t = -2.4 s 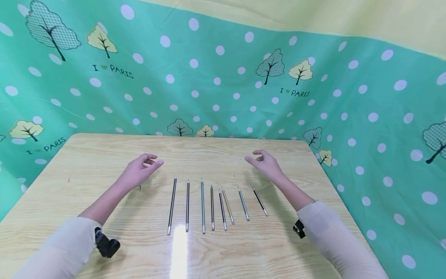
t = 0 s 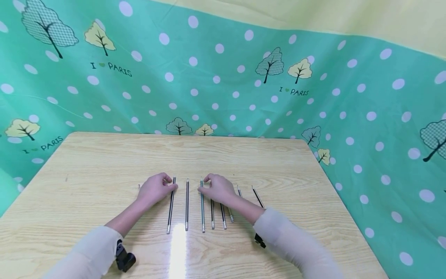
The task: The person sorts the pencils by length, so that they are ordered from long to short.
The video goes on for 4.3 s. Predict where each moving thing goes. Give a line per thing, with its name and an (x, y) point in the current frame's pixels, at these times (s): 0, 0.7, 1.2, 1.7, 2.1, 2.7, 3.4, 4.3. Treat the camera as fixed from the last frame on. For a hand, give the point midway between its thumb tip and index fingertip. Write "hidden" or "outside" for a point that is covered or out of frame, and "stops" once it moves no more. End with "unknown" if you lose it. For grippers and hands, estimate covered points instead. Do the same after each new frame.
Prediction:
long dark striped pencil: (171, 205) (170, 204) (161, 202) (162, 199) (161, 195) (168, 189) (176, 187) (188, 186)
long teal pencil: (202, 205) (203, 205) (206, 204) (209, 198) (208, 195) (207, 194) (207, 188) (206, 184)
left hand: (169, 185) (169, 185) (166, 184) (165, 180) (164, 174) (164, 167) (171, 164) (184, 162)
right hand: (198, 187) (197, 187) (198, 187) (197, 182) (197, 178) (198, 176) (200, 168) (200, 164)

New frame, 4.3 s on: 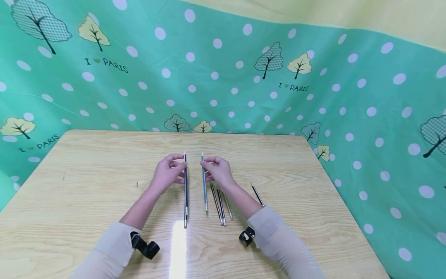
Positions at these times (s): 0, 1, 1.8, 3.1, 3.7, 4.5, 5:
long dark striped pencil: (186, 184) (190, 184) (190, 184) (178, 165) (175, 155) (170, 163) (170, 167)
long teal pencil: (205, 182) (204, 183) (203, 183) (208, 182) (211, 182) (212, 182) (214, 182)
left hand: (182, 160) (186, 160) (186, 160) (173, 143) (171, 135) (165, 147) (166, 150)
right hand: (198, 162) (198, 163) (197, 163) (202, 162) (204, 161) (206, 161) (208, 161)

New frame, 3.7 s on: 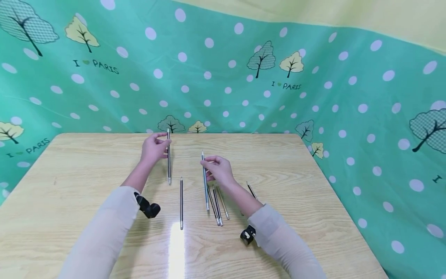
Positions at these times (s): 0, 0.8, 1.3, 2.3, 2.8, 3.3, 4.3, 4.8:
long dark striped pencil: (169, 157) (164, 164) stops
long teal pencil: (206, 182) (207, 182) (209, 182) (212, 180) (210, 177) (206, 173) (191, 160) (184, 157)
left hand: (164, 136) (159, 148) (160, 151) stops
right hand: (199, 162) (200, 161) (203, 162) (206, 160) (204, 158) (200, 153) (184, 141) (178, 139)

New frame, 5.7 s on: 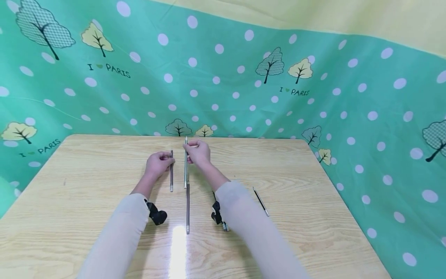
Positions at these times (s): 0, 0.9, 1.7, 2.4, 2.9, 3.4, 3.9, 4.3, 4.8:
long teal pencil: (186, 163) (183, 168) (184, 170) (181, 172) stops
right hand: (181, 145) (179, 151) (180, 153) (175, 156) (176, 154) (177, 154) (176, 155) (177, 156) (179, 152)

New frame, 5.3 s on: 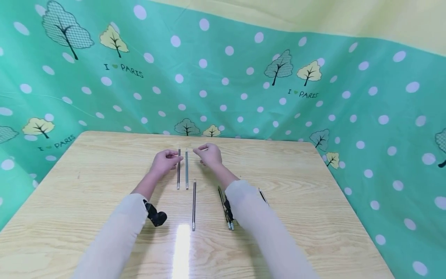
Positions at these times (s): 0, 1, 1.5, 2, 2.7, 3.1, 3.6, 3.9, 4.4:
left hand: (176, 156) (185, 162) (187, 168) (190, 180) (191, 196) stops
right hand: (193, 150) (203, 161) (209, 167) (215, 177) (219, 187) (218, 194) stops

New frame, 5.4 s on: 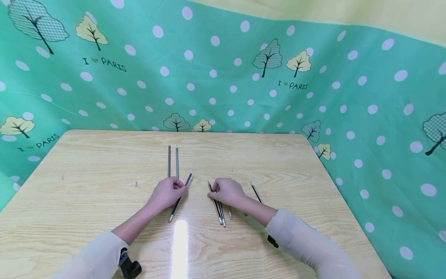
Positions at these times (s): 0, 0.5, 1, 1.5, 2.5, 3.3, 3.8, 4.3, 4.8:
dark blue striped pencil: (180, 197) (180, 196) (180, 195) (179, 195) (185, 192) (189, 188) (190, 186) stops
medium black striped pencil: (215, 202) (214, 203) (216, 201) (215, 199) (215, 193) (210, 189) (207, 186) stops
left hand: (181, 191) (180, 189) (180, 187) (180, 187) (185, 184) (187, 178) (187, 174) stops
right hand: (208, 195) (208, 195) (208, 195) (206, 193) (207, 185) (203, 178) (202, 174) stops

